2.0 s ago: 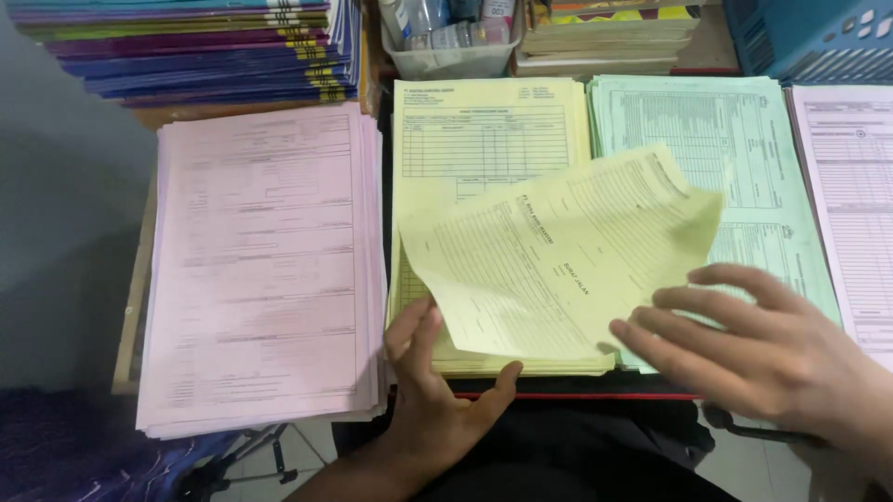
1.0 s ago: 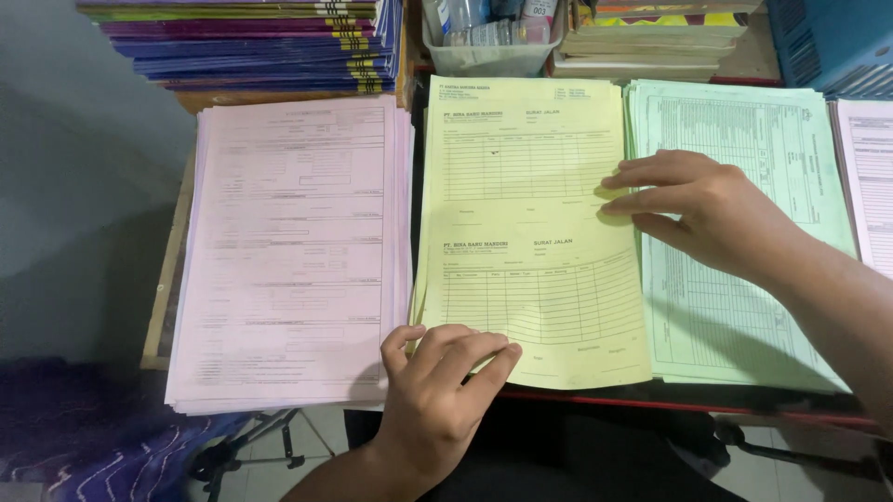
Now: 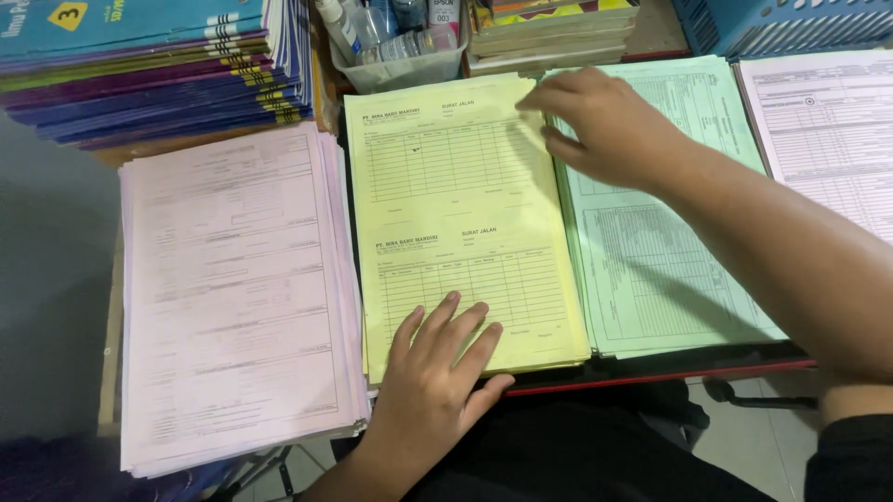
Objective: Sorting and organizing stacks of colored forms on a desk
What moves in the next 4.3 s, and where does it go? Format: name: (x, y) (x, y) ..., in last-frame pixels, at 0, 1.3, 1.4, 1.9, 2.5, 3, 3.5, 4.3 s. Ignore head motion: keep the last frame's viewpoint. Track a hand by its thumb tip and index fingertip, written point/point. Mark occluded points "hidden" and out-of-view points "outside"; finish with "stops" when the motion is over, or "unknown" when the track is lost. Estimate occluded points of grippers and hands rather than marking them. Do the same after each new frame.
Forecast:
yellow Surat Jalan form: (460, 227) (426, 239) stops
pink checklist form: (826, 146) (826, 146) (826, 146) (826, 146) (826, 146) outside outside outside
left hand: (510, 376)/(496, 331) (547, 369)/(526, 305) (550, 371)/(532, 306) (549, 369)/(530, 308) stops
right hand: (540, 134)/(517, 109) (861, 255)/(870, 215) (855, 272)/(852, 246) (859, 343)/(836, 313) (856, 345)/(838, 331) (871, 336)/(858, 319) (867, 340)/(850, 317) (870, 338)/(850, 313)

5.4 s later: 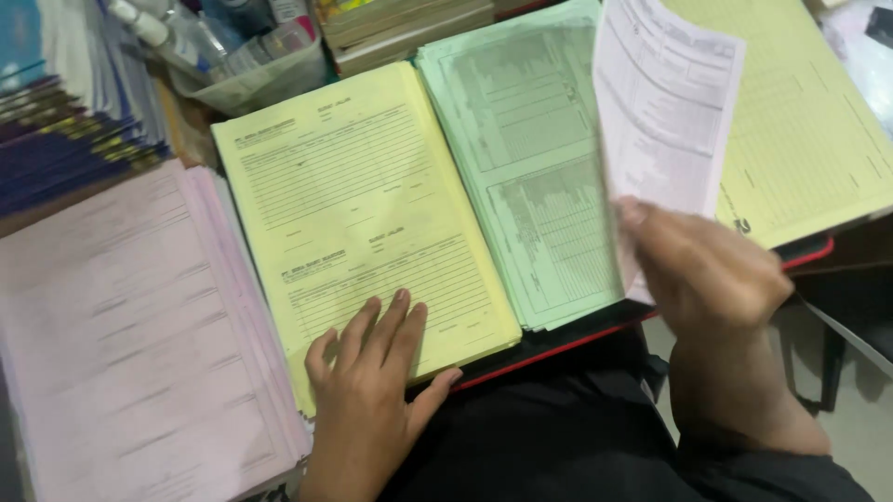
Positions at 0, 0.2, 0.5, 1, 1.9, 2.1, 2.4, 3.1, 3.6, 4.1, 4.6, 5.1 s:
pink checklist form: (667, 125) (425, 193) (350, 296) (250, 424) outside outside outside outside outside outside outside outside
left hand: (457, 371)/(420, 310) (436, 401)/(379, 329) (207, 459)/outside outside outside outside outside outside outside outside outside outside
right hand: (631, 224)/(637, 220) (481, 391)/(459, 373) outside/(556, 389) (463, 306)/(493, 342) (366, 442)/(367, 445) (302, 467)/(287, 464) (294, 454)/(277, 452) (288, 454)/(278, 459) stops

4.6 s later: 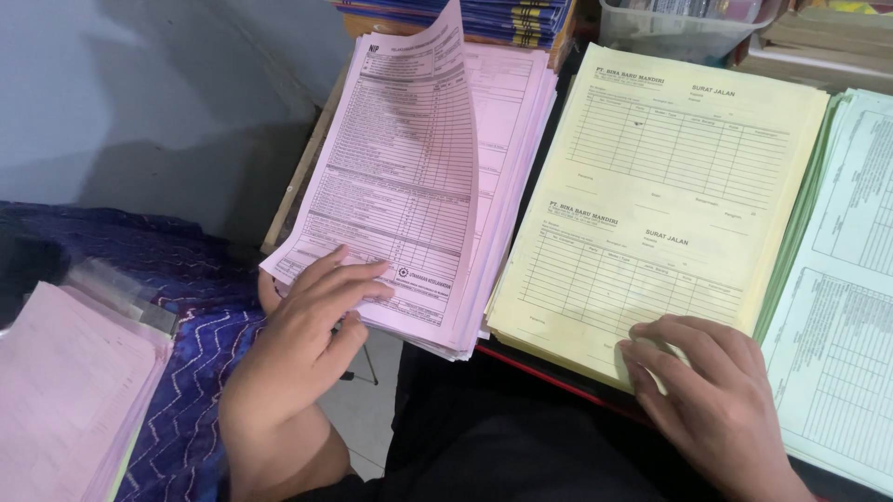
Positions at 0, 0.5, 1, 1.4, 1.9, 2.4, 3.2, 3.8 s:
pink checklist form: (391, 181) (397, 182) (416, 185) (413, 186) (446, 184) stops
left hand: (359, 315)/(394, 298) (396, 311)/(422, 234) (463, 256)/(454, 173) (524, 210)/(506, 115) (541, 398)/(562, 301) (653, 389)/(661, 362) (664, 386)/(680, 335) (666, 387)/(678, 336)
right hand: (632, 352)/(631, 352) (630, 356)/(629, 351) (636, 363)/(634, 355) (637, 362)/(637, 352) (719, 405)/(696, 396) outside outside outside

